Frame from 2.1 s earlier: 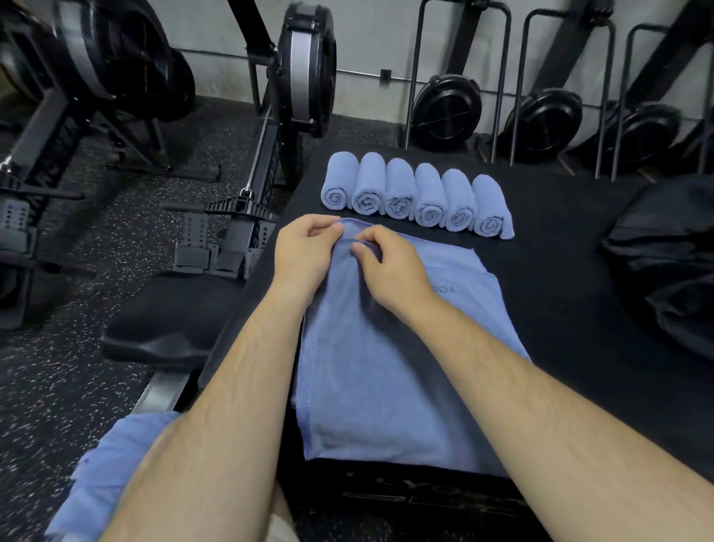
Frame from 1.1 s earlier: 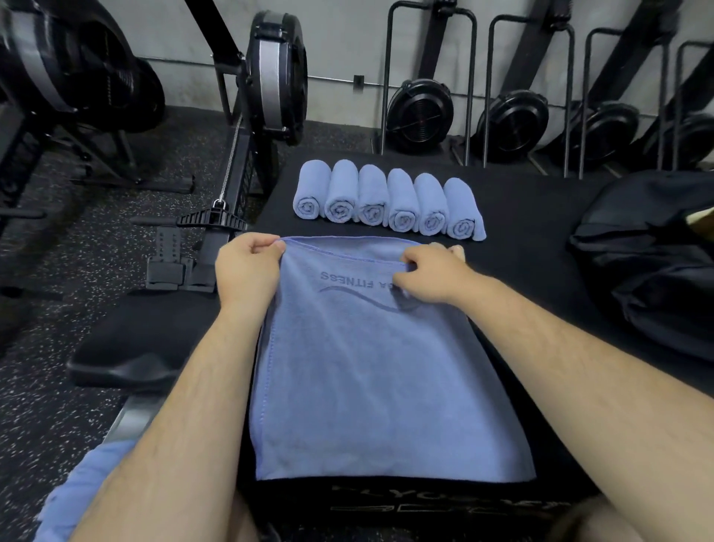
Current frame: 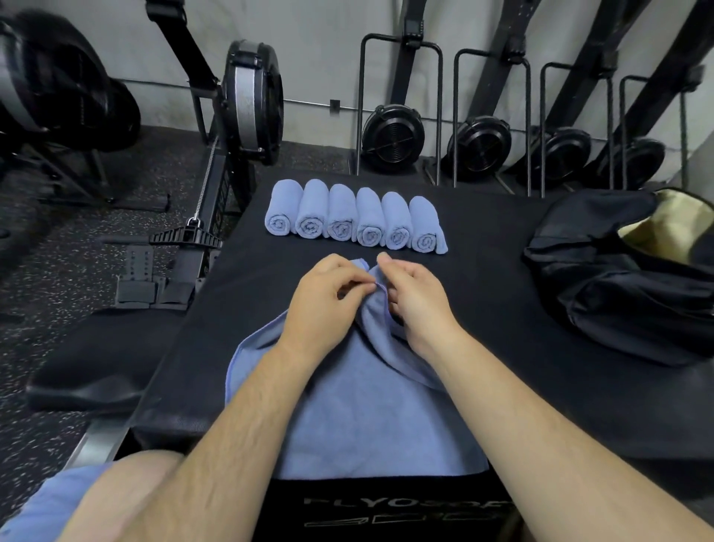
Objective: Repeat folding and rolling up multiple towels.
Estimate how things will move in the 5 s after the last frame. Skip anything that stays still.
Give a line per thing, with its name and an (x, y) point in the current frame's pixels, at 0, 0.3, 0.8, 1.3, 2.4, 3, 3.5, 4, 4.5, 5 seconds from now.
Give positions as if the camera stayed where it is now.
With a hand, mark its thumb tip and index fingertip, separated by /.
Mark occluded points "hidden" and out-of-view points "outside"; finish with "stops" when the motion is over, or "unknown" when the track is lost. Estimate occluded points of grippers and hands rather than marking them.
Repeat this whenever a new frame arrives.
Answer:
blue microfiber towel: (363, 386) (366, 378) (360, 379) (365, 363) (460, 213) (424, 257) (411, 130) (373, 332) (376, 354) (367, 343)
left hand: (367, 287)/(374, 285) (354, 268)/(359, 265) (353, 265)/(356, 262) (318, 267)/(321, 244) outside outside (254, 1)/(259, 13) (261, 381)/(265, 377) (247, 417)/(265, 410) (320, 372)/(302, 350)
right hand: (380, 260)/(377, 274) (394, 275)/(386, 263) (378, 280)/(363, 271) (418, 260)/(411, 260) outside (657, 37)/(637, 53) (574, 84)/(560, 94) (474, 386)/(474, 377) (495, 415)/(479, 403) (407, 379)/(405, 345)

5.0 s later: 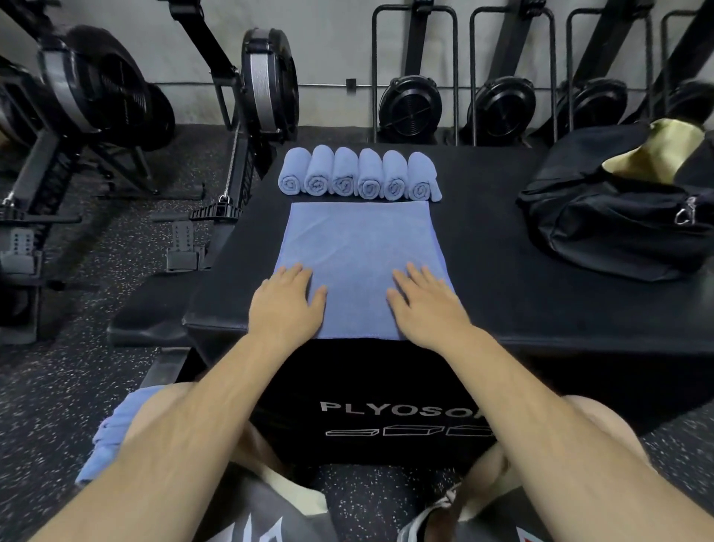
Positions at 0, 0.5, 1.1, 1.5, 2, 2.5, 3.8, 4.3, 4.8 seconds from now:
blue microfiber towel: (359, 266) (358, 273) (361, 279) (356, 267) (360, 269) (357, 274) (360, 272) (299, 247) (334, 263)
left hand: (321, 288)/(308, 276) (323, 243)/(312, 242) (343, 220)/(333, 206) (333, 259)/(322, 240) (317, 303)/(305, 276) (303, 342)/(286, 297) (295, 224)/(306, 217) unknown
right hand: (391, 291)/(394, 269) (386, 243)/(398, 237) (373, 222)/(384, 209) (363, 263)/(375, 245) (363, 307)/(377, 280) (312, 336)/(317, 298) (275, 316)/(292, 318) (239, 282)/(249, 300) (363, 289)/(373, 309)

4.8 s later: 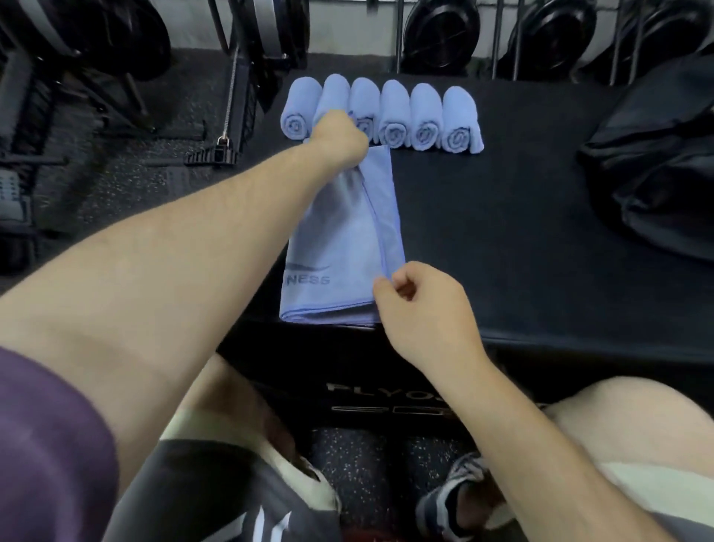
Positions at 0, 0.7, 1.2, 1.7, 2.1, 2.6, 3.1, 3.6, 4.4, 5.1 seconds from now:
blue microfiber towel: (346, 235) (370, 241) (369, 241) (367, 236) (366, 236) (359, 222) (354, 221) (351, 241) (353, 237) (352, 235)
left hand: (349, 137)/(353, 135) (375, 162)/(385, 157) (375, 164)/(382, 159) (393, 176)/(399, 154) (398, 176)/(401, 159) (388, 209)/(392, 190) (370, 256)/(370, 230) (326, 339)/(333, 288) (303, 313)/(313, 300) (304, 290)/(311, 292)
right hand: (383, 276)/(395, 302) (407, 293)/(404, 292) (407, 296)/(406, 297) (358, 291)/(362, 251) (357, 292)/(361, 250) (357, 290)/(361, 253) (364, 294)/(362, 258) (377, 342)/(367, 295) (405, 310)/(395, 305) (402, 294)/(389, 294)

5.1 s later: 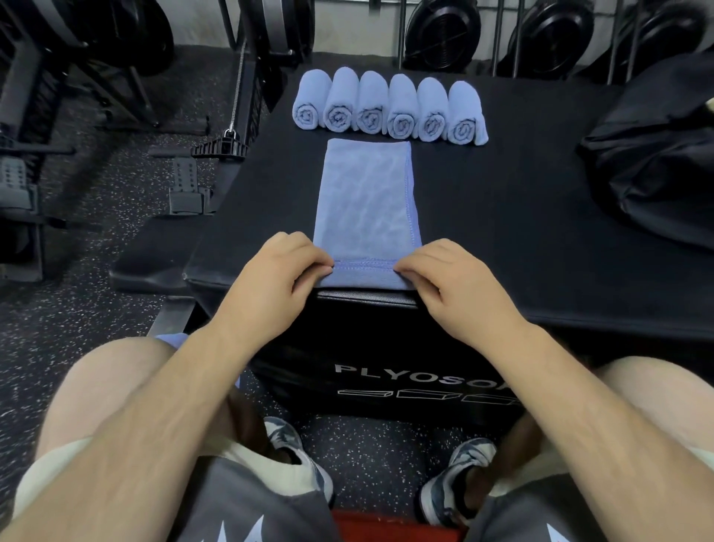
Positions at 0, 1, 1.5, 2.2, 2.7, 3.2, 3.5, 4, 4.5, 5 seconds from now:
blue microfiber towel: (367, 215) (379, 223) (382, 233) (389, 239) (393, 237) (401, 259) (407, 257) (403, 244) (412, 235) (463, 195)
left hand: (322, 266)/(328, 268) (333, 259)/(337, 254) (340, 253)/(342, 258) (348, 272)/(351, 249) (355, 235)/(358, 226) (376, 284)/(363, 257) (378, 251)/(389, 225) (387, 272)/(386, 226) (377, 270)/(391, 212) (463, 238)/(428, 192)
right hand: (413, 271)/(401, 271) (416, 283)/(408, 263) (431, 260)/(418, 254) (427, 268)/(416, 254) (429, 248)/(418, 242) (427, 280)/(431, 274) (427, 261)/(421, 252) (424, 270)/(423, 240) (436, 234)/(453, 207) (460, 228)/(453, 212)

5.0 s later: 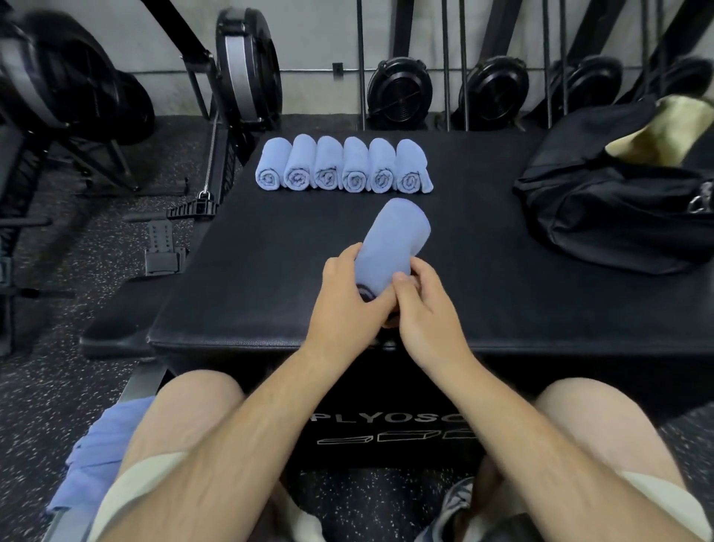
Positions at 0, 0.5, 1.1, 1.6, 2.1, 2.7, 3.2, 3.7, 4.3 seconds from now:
blue microfiber towel: (392, 246) (447, 195) (452, 151) (442, 160) (442, 158) (441, 165) stops
blue microfiber towel: (103, 447) (103, 447) (103, 447) (103, 447) (103, 447) (103, 447) (103, 447) (103, 447) (1, 467)
left hand: (402, 282)/(370, 243) (449, 257)/(426, 199) (428, 188)/(418, 160) (430, 185)/(428, 165) (431, 181)/(433, 166) (349, 227)/(362, 226) outside/(17, 411) (52, 513)/(62, 520) (107, 495)/(95, 475)
right hand: (399, 273)/(394, 259) (431, 221)/(428, 220) (441, 174)/(451, 176) (434, 175)/(455, 163) (437, 172)/(458, 164) (358, 224)/(361, 242) (17, 402)/(23, 420) (74, 487)/(87, 499) (117, 475)/(117, 471)

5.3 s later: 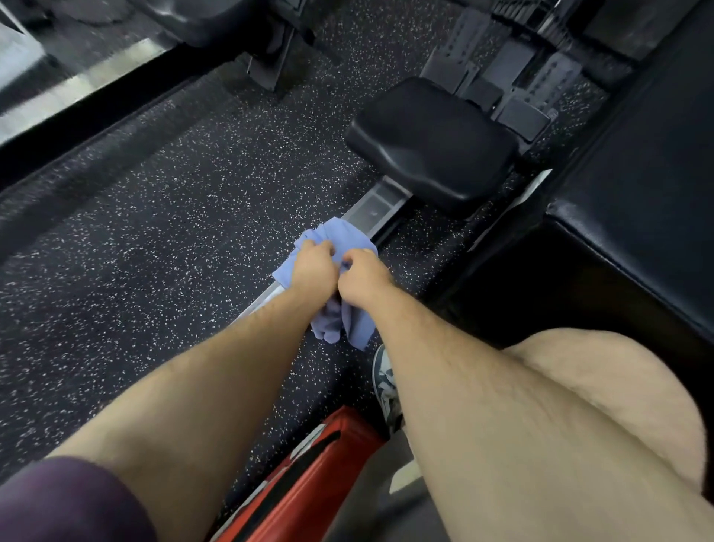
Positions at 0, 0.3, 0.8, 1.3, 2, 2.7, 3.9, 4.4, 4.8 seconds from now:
blue microfiber towel: (335, 251) (335, 251) (361, 271) outside outside outside outside outside outside
left hand: (330, 261)/(331, 254) (332, 249)/(340, 256) (342, 176)/(367, 212) outside outside outside outside outside outside
right hand: (345, 274)/(345, 261) (352, 253)/(349, 238) (382, 199)/(372, 206) outside outside outside outside outside unknown

